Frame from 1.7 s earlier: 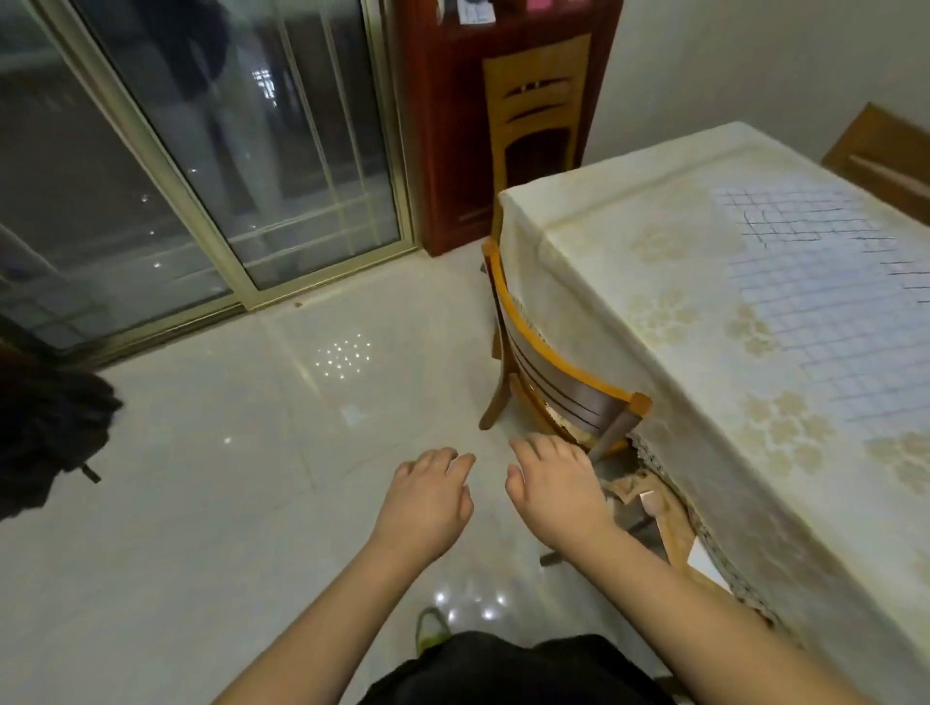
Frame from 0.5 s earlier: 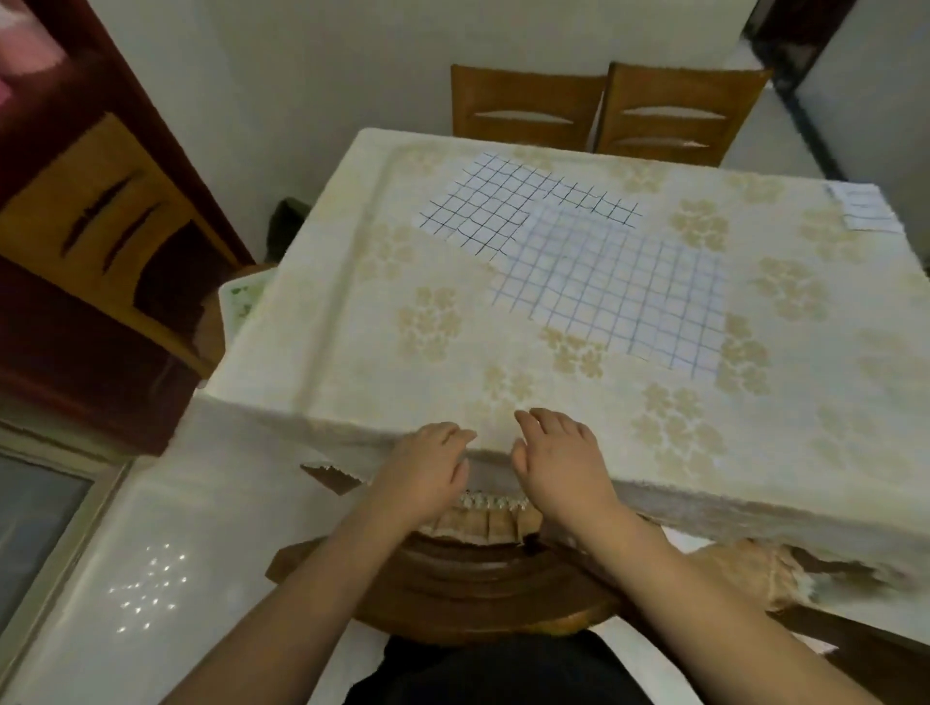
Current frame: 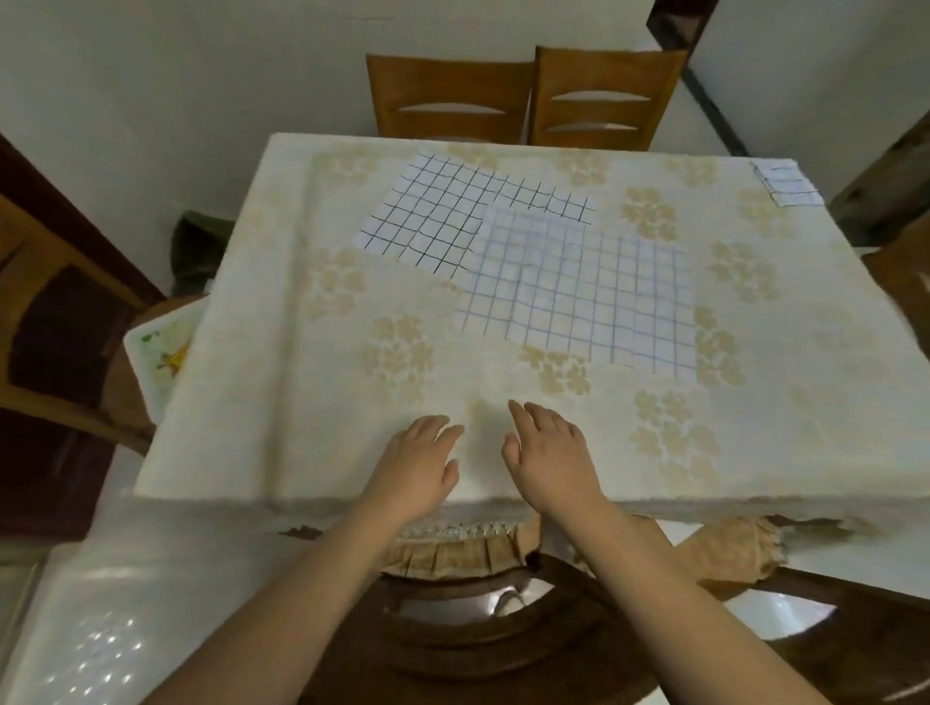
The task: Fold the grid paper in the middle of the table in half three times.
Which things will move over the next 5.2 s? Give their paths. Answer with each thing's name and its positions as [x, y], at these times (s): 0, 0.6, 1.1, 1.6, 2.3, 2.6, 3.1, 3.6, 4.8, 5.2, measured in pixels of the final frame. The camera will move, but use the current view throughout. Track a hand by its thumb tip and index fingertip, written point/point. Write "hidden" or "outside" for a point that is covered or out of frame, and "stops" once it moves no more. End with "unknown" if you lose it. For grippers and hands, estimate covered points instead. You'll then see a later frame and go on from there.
white grid paper: [578, 288] [581, 291] [557, 317] [497, 383] [460, 416] [449, 416] [443, 409] [448, 420] [458, 415] [457, 409]
left hand: [454, 456]/[461, 418] [456, 418]/[460, 391] [445, 421]/[448, 407] [421, 439]/[410, 450] [327, 490]/[340, 499] [295, 489]/[313, 515] [281, 487]/[294, 505] [274, 447]/[285, 477] [390, 357]/[396, 354] [448, 446]/[451, 413]
right hand: [511, 432]/[516, 404] [504, 361]/[507, 341] [485, 379]/[486, 360] [447, 494]/[430, 453] [485, 522]/[468, 471] [514, 505]/[499, 482] [556, 501]/[550, 498] [551, 508]/[555, 512] [570, 385]/[563, 369] [473, 428]/[474, 396]

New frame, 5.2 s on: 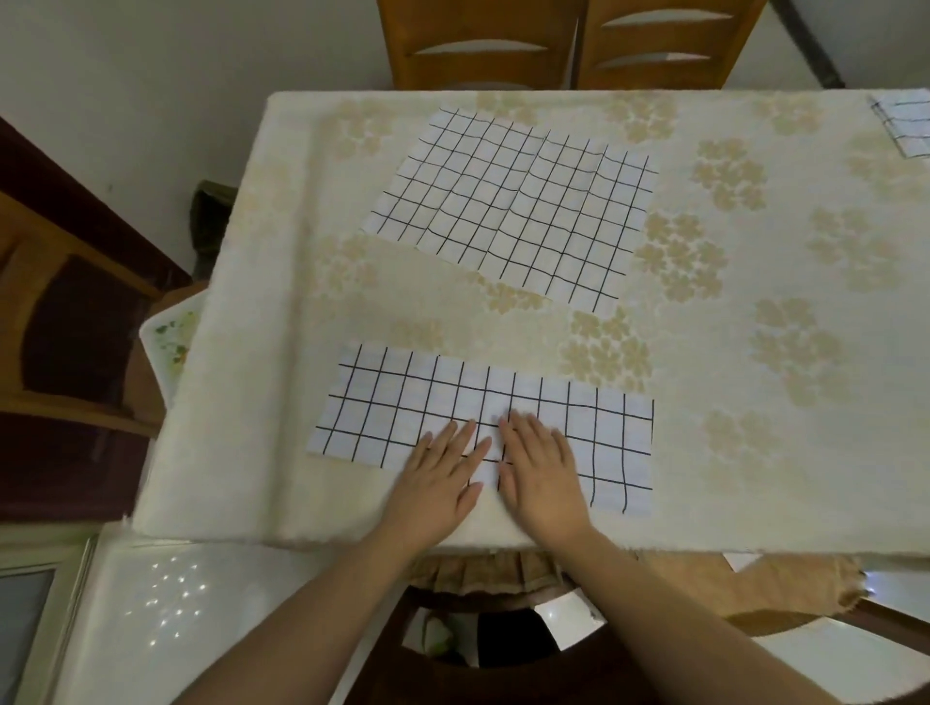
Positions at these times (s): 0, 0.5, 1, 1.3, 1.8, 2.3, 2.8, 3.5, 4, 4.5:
white grid paper: [487, 422] [486, 424] [486, 424] [486, 420] [489, 423] [488, 423] [485, 432] [489, 433] [495, 433] [504, 448]
left hand: [475, 480]/[479, 437] [475, 480]/[480, 435] [478, 476]/[483, 432] [463, 460]/[470, 422] [359, 435]/[340, 401] [323, 436]/[315, 442] [317, 460]/[307, 444] [452, 395]/[463, 375] [486, 372]/[481, 366] [488, 376]/[483, 376]
right hand: [505, 462]/[506, 421] [513, 466]/[527, 428] [530, 463]/[543, 422] [554, 466]/[567, 424] [604, 478]/[623, 439] [475, 509]/[486, 458] [465, 515]/[474, 473] [479, 512]/[470, 513] [485, 498]/[477, 496] [517, 510]/[510, 508]

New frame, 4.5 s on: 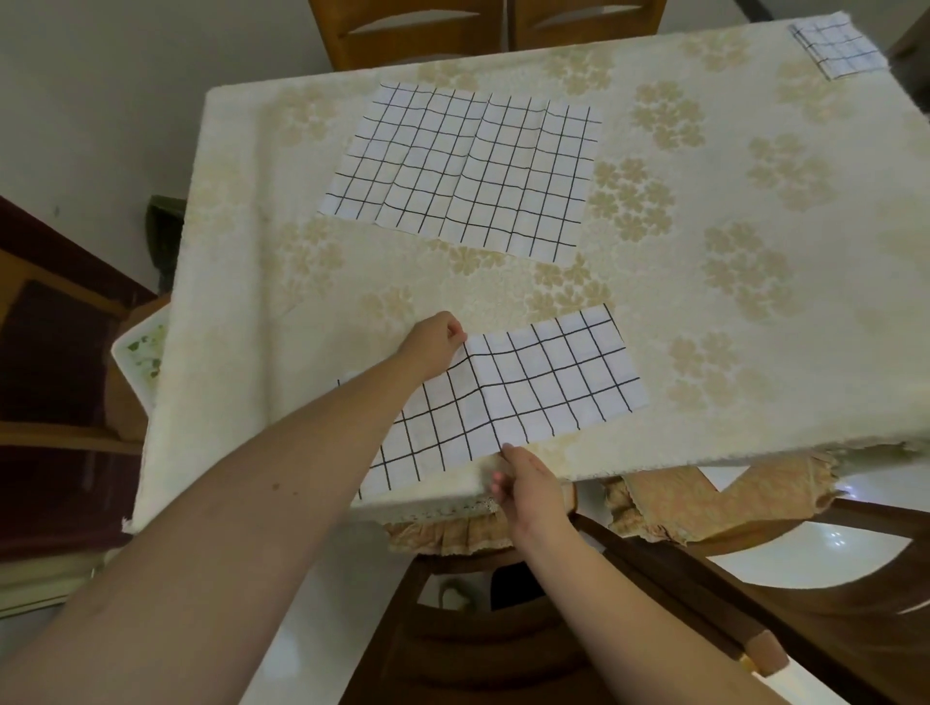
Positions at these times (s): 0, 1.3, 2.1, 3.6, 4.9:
white grid paper: [484, 398] [442, 344] [446, 409] [442, 414] [429, 360]
left hand: [460, 333]/[456, 336] [352, 341]/[350, 334] [384, 475]/[368, 462] [386, 403]/[380, 414] [362, 341]/[361, 342]
right hand: [503, 451]/[496, 451] [512, 389]/[502, 398] [510, 452]/[513, 449] [502, 406]/[498, 423] [500, 336]/[495, 341]

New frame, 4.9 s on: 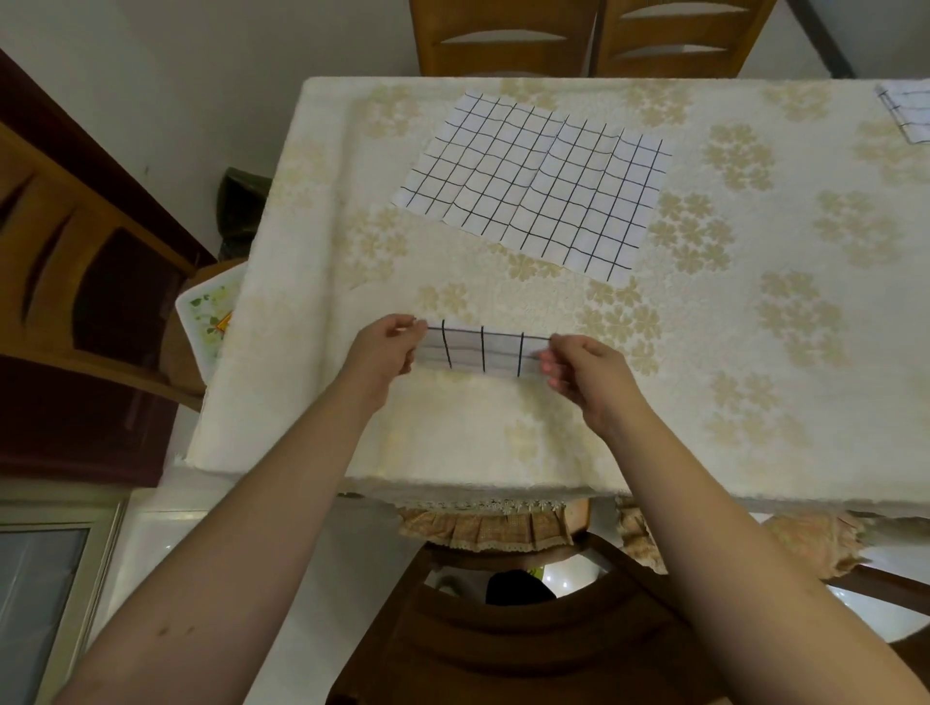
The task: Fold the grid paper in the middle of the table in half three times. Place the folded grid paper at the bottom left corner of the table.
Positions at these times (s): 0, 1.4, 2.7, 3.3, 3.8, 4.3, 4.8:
white grid paper: [482, 352] [502, 388] [510, 387] [567, 458] outside outside outside
left hand: [423, 325]/[421, 326] [490, 410]/[495, 376] [468, 385]/[442, 358] [508, 423]/[515, 415] [756, 627]/[754, 628] outside outside
right hand: [554, 339]/[548, 344] [514, 395]/[528, 364] [548, 378]/[550, 388] [642, 463]/[646, 475] outside outside outside

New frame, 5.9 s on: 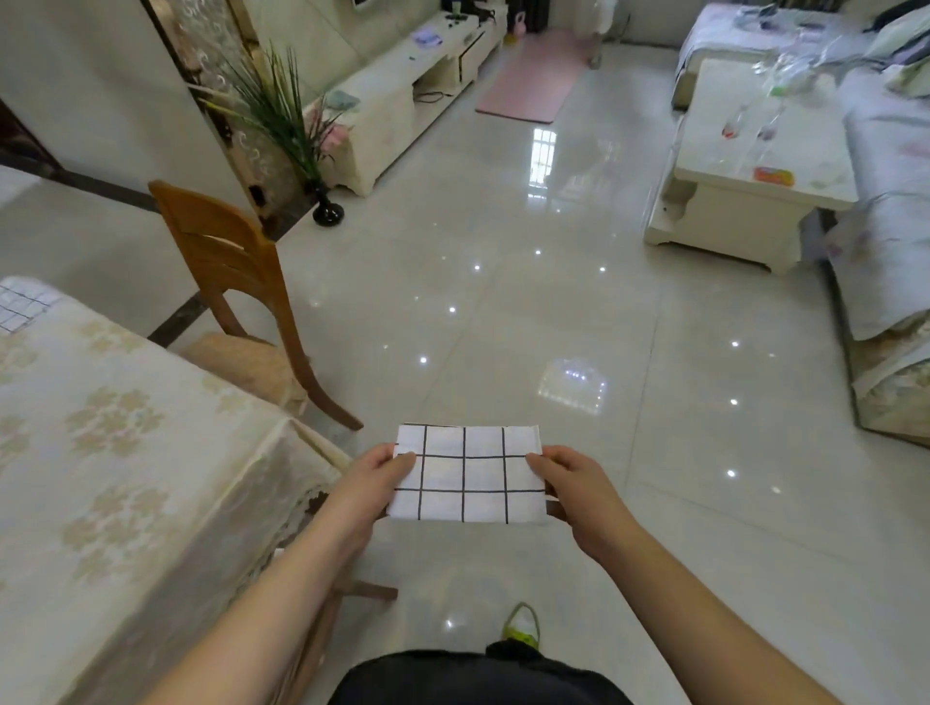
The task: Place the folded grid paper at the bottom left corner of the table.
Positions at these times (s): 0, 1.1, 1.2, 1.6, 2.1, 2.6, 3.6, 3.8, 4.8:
white grid paper: [468, 472] [389, 252] [386, 238] [367, 186] [298, 155] [237, 132] [93, 155] [62, 173] outside
left hand: [413, 455]/[421, 458] [347, 257]/[349, 258] [345, 244]/[347, 246] [331, 190]/[335, 199] [265, 162]/[270, 164] [207, 141]/[214, 145] [80, 172]/[88, 177] [53, 192]/[64, 193] [25, 276]/[31, 281]
right hand: [530, 458]/[522, 461] [424, 231]/[422, 237] [418, 217]/[417, 222] [392, 165]/[393, 172] [319, 138]/[321, 142] [250, 113]/[254, 120] [91, 143]/[95, 148] [56, 164]/[60, 170] outside

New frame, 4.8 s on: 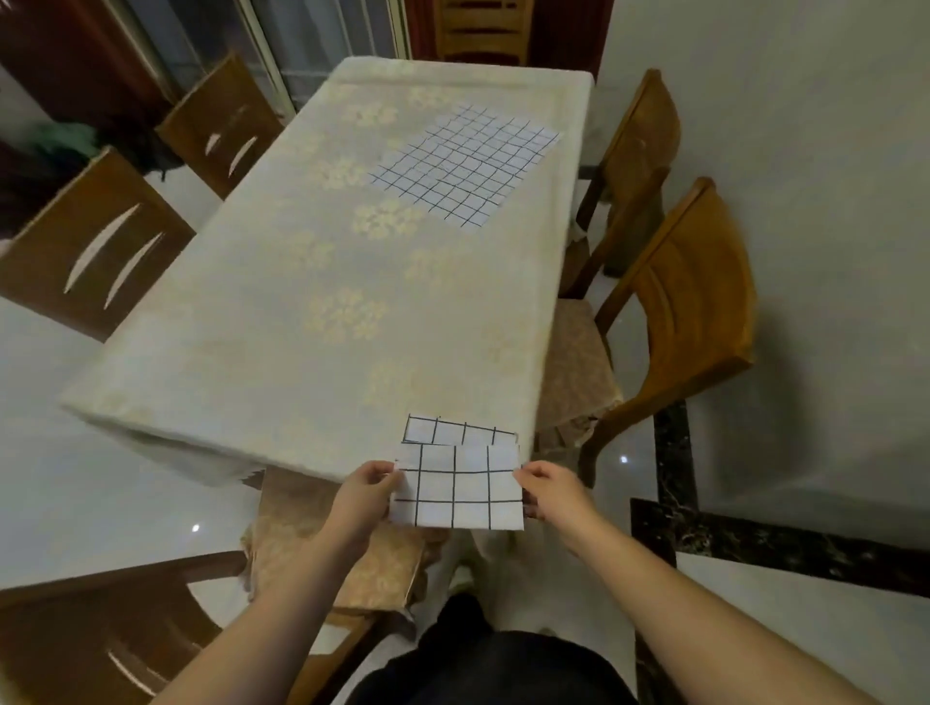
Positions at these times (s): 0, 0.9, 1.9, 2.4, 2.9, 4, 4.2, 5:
white grid paper: [458, 486] [450, 454] [448, 456] [455, 455] [455, 455] [455, 455] [455, 455] hidden
left hand: [400, 471]/[401, 473] [401, 428]/[396, 433] [427, 464]/[423, 423] [425, 444]/[426, 402] [447, 480]/[442, 449] outside outside outside
right hand: [518, 471]/[512, 472] [514, 440]/[516, 446] [471, 461]/[490, 433] [476, 441]/[484, 407] [485, 478]/[489, 450] outside/[79, 694] outside outside

